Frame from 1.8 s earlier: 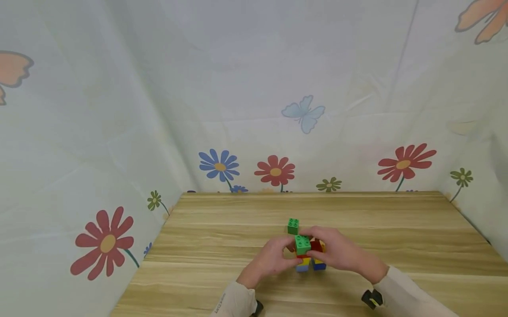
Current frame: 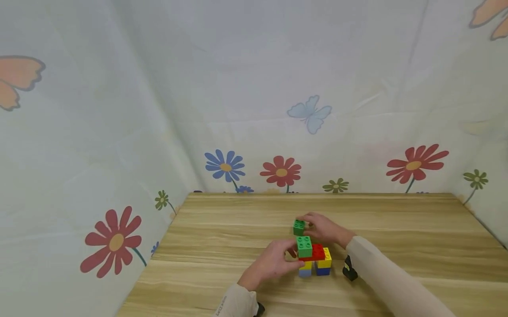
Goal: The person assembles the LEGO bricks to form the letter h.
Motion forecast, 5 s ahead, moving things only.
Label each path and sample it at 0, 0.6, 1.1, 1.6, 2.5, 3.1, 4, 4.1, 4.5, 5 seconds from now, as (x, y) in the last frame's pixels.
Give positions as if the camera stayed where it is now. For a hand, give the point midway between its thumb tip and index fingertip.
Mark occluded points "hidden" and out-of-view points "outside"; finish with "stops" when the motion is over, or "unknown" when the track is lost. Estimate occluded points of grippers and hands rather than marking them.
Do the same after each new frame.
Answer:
green square LEGO brick: (299, 227) (307, 228) (313, 225) (311, 226) (304, 236) (303, 236) (305, 219) stops
left hand: (300, 254) (299, 254) (299, 253) (299, 254) (299, 254) (299, 255) (301, 242) (300, 240) (301, 241) (303, 247)
right hand: (293, 224) (300, 226) (307, 222) (306, 224) (298, 236) (296, 238) (320, 247) stops

